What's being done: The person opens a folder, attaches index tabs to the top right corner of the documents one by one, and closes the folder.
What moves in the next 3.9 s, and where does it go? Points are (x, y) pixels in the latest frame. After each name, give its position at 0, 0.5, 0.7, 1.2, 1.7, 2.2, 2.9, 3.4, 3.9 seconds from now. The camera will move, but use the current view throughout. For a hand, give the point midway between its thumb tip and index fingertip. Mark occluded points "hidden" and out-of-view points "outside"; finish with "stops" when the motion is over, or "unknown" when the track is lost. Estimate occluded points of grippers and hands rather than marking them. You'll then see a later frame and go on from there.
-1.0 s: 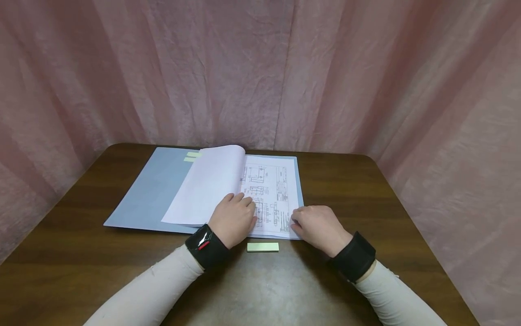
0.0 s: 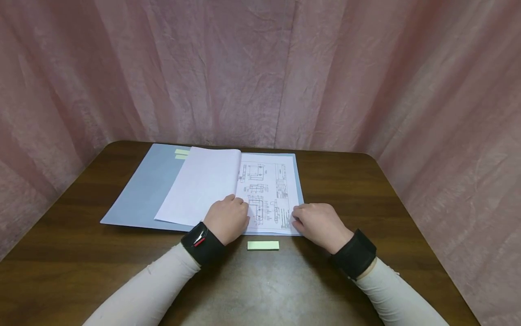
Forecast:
pad of light green index tabs: (263, 244) (263, 244) (263, 244) (263, 244) (266, 245) (267, 245) (268, 242) (270, 224) (265, 202)
left hand: (243, 214) (246, 212) (250, 214) (263, 240) (259, 245) (257, 245) (258, 241) (259, 226) (255, 207)
right hand: (293, 222) (293, 222) (293, 223) (293, 223) (293, 223) (293, 222) (293, 223) (290, 214) (281, 197)

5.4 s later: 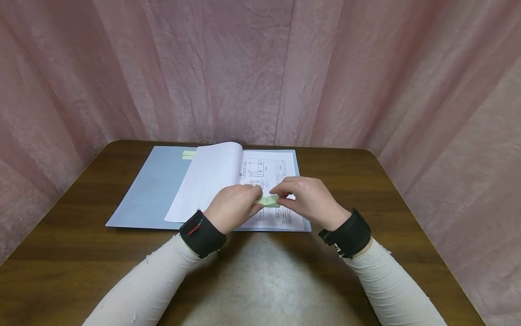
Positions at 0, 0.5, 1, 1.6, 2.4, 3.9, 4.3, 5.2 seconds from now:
pad of light green index tabs: (269, 203) (270, 204) (273, 207) (273, 209) (272, 214) (271, 238) (271, 240) (266, 241)
single light green index tab: (268, 198) (268, 199) (270, 199) (270, 199) (270, 199) (276, 190) (276, 191) (282, 193)
left hand: (258, 205) (258, 206) (260, 208) (264, 208) (263, 211) (261, 238) (259, 241) (258, 217)
right hand: (272, 198) (271, 200) (272, 198) (272, 195) (273, 198) (281, 190) (281, 191) (285, 193)

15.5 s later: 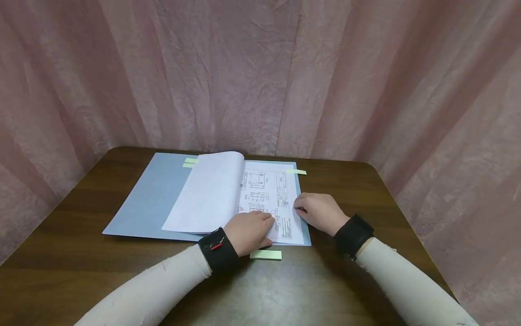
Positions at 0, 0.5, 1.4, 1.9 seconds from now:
right hand: (293, 210) (296, 223) (299, 231) (299, 232)

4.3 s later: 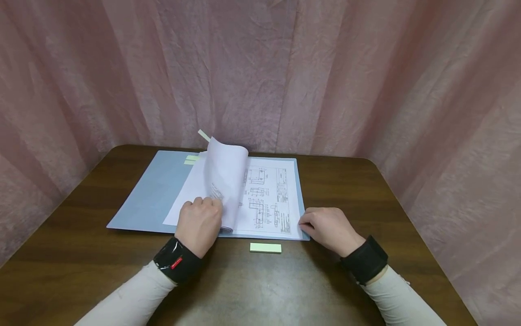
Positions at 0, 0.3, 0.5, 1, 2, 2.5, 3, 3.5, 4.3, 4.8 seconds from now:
white document page with technical drawing: (225, 179) (224, 180) (224, 180) (227, 177) (211, 185) stops
left hand: (212, 209) (210, 207) (211, 206) (215, 206) (246, 215) (241, 215) (239, 215) (241, 214) (257, 220) (266, 242)

